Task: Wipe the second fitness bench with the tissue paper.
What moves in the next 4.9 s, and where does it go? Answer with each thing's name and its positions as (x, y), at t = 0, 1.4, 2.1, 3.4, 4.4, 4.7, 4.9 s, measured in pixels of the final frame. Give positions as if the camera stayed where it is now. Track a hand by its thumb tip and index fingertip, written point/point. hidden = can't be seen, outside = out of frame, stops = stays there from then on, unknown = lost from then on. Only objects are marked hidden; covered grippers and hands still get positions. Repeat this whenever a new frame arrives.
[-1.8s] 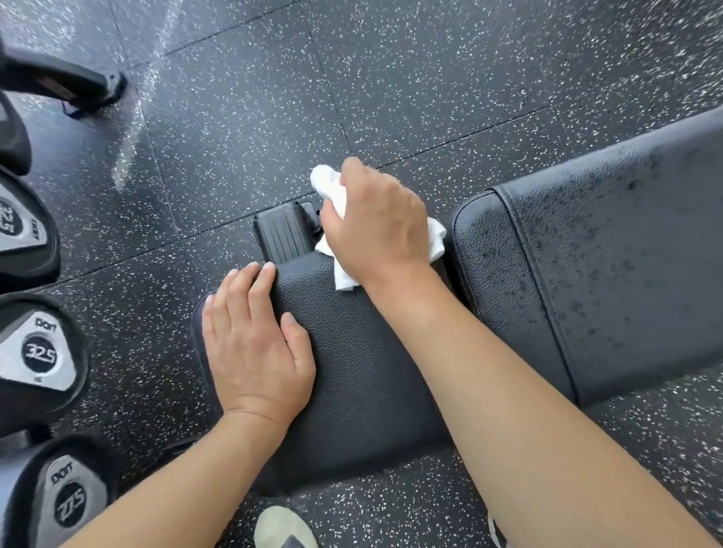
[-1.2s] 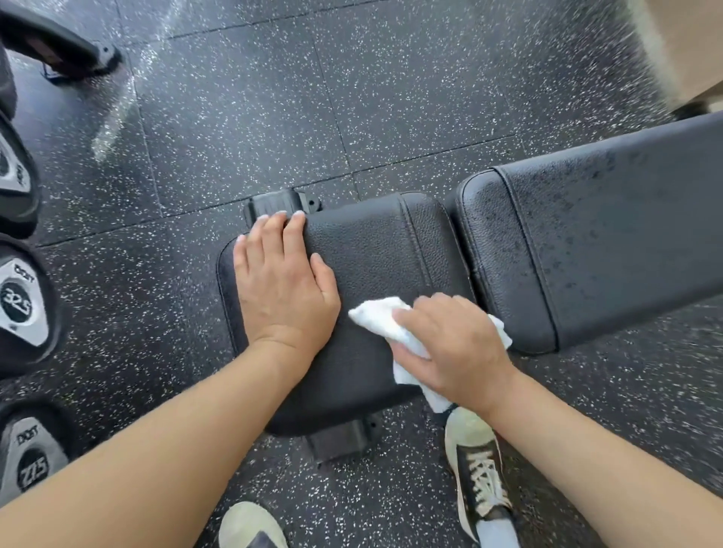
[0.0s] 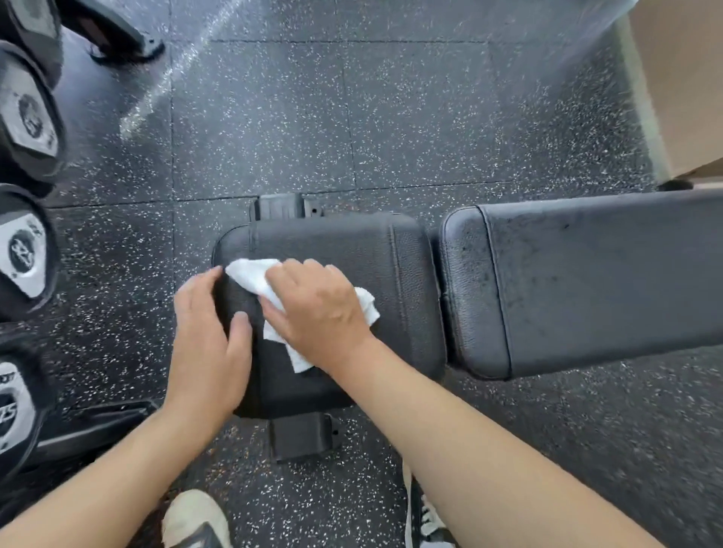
white tissue paper: (298, 307) (308, 229) (320, 227) (231, 276) (252, 284) (367, 247) (404, 309)
left hand: (237, 320)/(219, 275) (256, 234)/(239, 227) (255, 233)/(237, 226) (273, 455)/(275, 381) (231, 374)/(247, 330) (291, 282)/(302, 242) (349, 244)/(355, 213)
right hand: (271, 291)/(287, 284) (276, 206)/(294, 213) (288, 205)/(306, 214) (178, 290)/(204, 284) (220, 273)/(234, 259) (345, 227)/(358, 215) (390, 288)/(400, 273)

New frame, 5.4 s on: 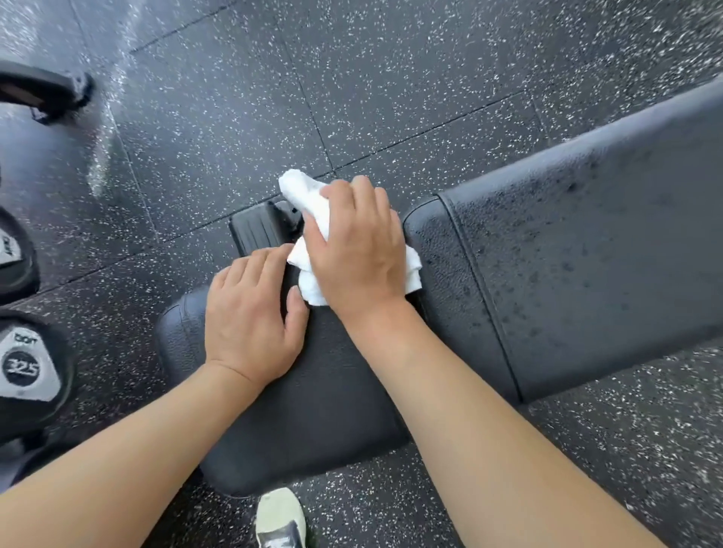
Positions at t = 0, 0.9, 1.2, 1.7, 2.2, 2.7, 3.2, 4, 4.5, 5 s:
white tissue paper: (341, 243) (371, 337) (310, 463) (375, 464) (408, 442) (321, 478) (370, 363) (396, 397) (350, 254) (355, 373)
right hand: (314, 209)/(332, 200) (361, 302)/(383, 294) (296, 448)/(307, 436) (385, 458)/(395, 462) (440, 441)/(439, 447) (338, 468)/(361, 468) (363, 332)/(383, 329) (381, 372)/(393, 357) (331, 219)/(352, 217) (333, 349)/(356, 335)

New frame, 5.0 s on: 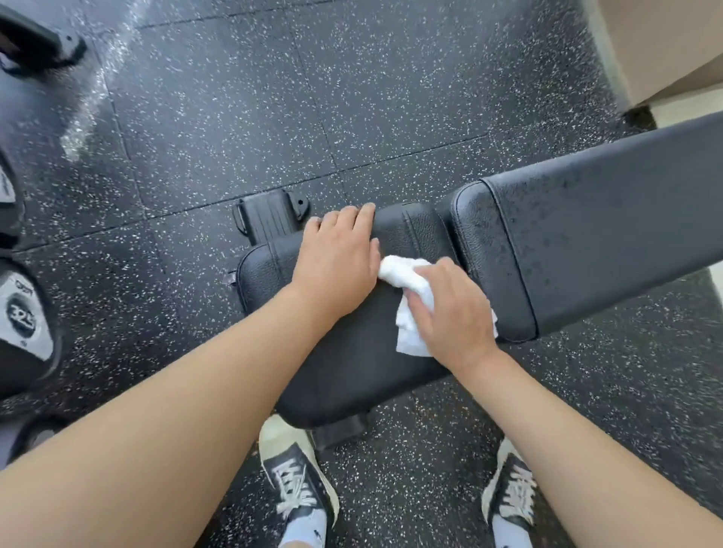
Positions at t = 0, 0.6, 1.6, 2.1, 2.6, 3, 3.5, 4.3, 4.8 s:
white tissue paper: (427, 307) (417, 363) (554, 341) (492, 219) (540, 309) (516, 197) (578, 191) (580, 235) (570, 309)
left hand: (370, 240)/(366, 204) (300, 332)/(285, 280) (458, 235)/(447, 207) (446, 233)/(435, 217) stops
right hand: (413, 286)/(424, 280) (392, 365)/(392, 349) (532, 325)/(540, 328) (467, 191)/(486, 196) (520, 291)/(522, 286) (503, 168)/(513, 176) (574, 165)/(582, 173) (566, 215)/(577, 220) (547, 306)/(546, 290)

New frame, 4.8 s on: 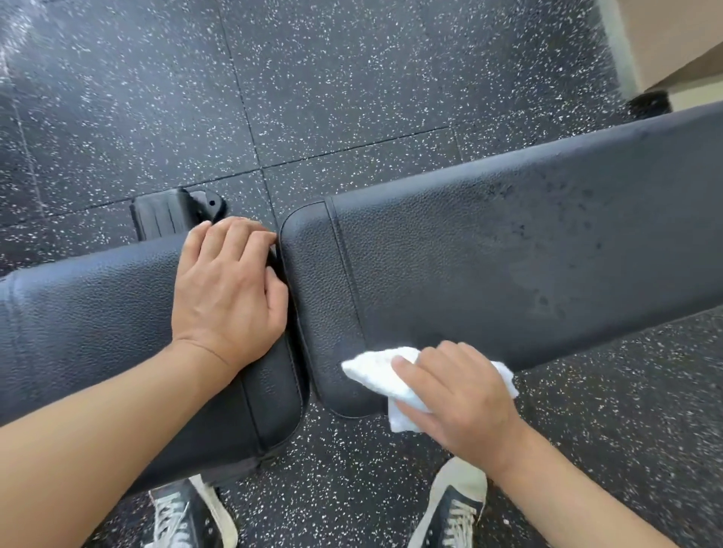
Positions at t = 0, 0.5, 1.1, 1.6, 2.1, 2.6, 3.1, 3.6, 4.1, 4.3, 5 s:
white tissue paper: (424, 384) (338, 286) (360, 208) (504, 226) (361, 386) (334, 276) (572, 314) (527, 345) (473, 326) (571, 311) (507, 302)
left hand: (269, 270)/(266, 243) (268, 272)/(266, 247) (268, 269)/(266, 243) (267, 271)/(264, 244) (269, 271)/(265, 246) (267, 275)/(267, 235) (339, 281)/(340, 243) (380, 210)/(362, 185) (382, 205)/(365, 182) (381, 206)/(362, 184) (380, 211)/(363, 189)
right hand: (394, 377)/(401, 353) (309, 256)/(328, 253) (339, 174)/(360, 180) (496, 194)/(509, 203) (339, 370)/(352, 362) (306, 252)/(327, 250) (578, 276)/(586, 296) (520, 325)/(529, 319) (457, 304)/(465, 301) (555, 286)/(563, 285) (472, 272)/(485, 271)

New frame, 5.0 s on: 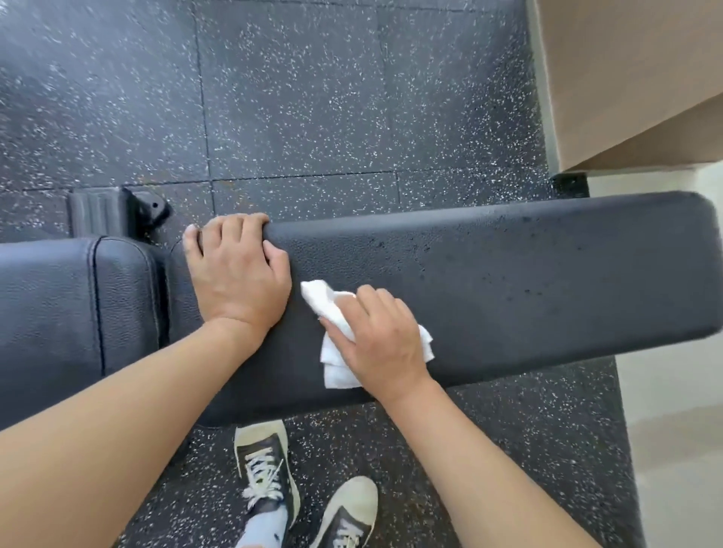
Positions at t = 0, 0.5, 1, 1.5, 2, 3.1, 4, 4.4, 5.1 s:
white tissue paper: (359, 338) (311, 225) (473, 241) (374, 323) (338, 238) (390, 329) (539, 345) (489, 221) (550, 264)
left hand: (265, 245)/(258, 223) (264, 245)/(256, 221) (263, 240)/(258, 219) (264, 242)/(258, 219) (261, 242)/(256, 221) (304, 260)/(313, 217) (426, 209)/(409, 208) stops
right hand: (331, 309)/(349, 308) (280, 192)/(303, 201) (460, 213)/(470, 216) (351, 307)/(363, 307) (310, 216)/(325, 212) (370, 305)/(377, 300) (533, 324)/(526, 312) (482, 190)/(491, 189) (540, 230)/(542, 240)

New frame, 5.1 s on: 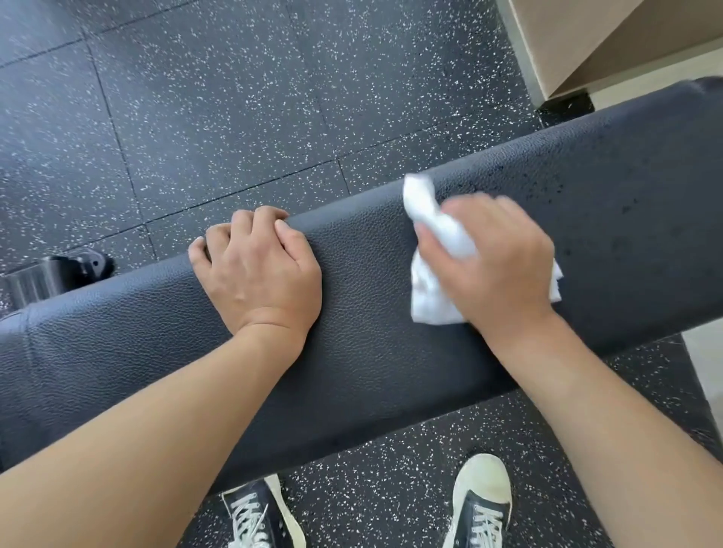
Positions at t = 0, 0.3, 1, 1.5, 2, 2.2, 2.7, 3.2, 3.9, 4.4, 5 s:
white tissue paper: (463, 258) (403, 175) (454, 166) (462, 273) (347, 196) (411, 246) (381, 292) (593, 284) (680, 298) (517, 365) (469, 364)
left hand: (274, 225)/(279, 224) (273, 223)/(279, 221) (274, 225)/(279, 223) (276, 223)/(276, 224) (272, 226)/(275, 224) (274, 226)/(274, 225) (274, 225)/(275, 230) (358, 262)/(377, 205) (436, 173)/(416, 200) (431, 176)/(412, 183) (430, 175)/(412, 179)
right hand: (433, 212)/(449, 224) (358, 123)/(389, 150) (415, 122)/(442, 133) (420, 259)/(439, 252) (309, 168)/(323, 162) (380, 222)/(399, 219) (360, 268)/(381, 271) (588, 258)/(586, 261) (670, 269)/(681, 276) (499, 352)/(485, 343) (441, 355)/(442, 354)

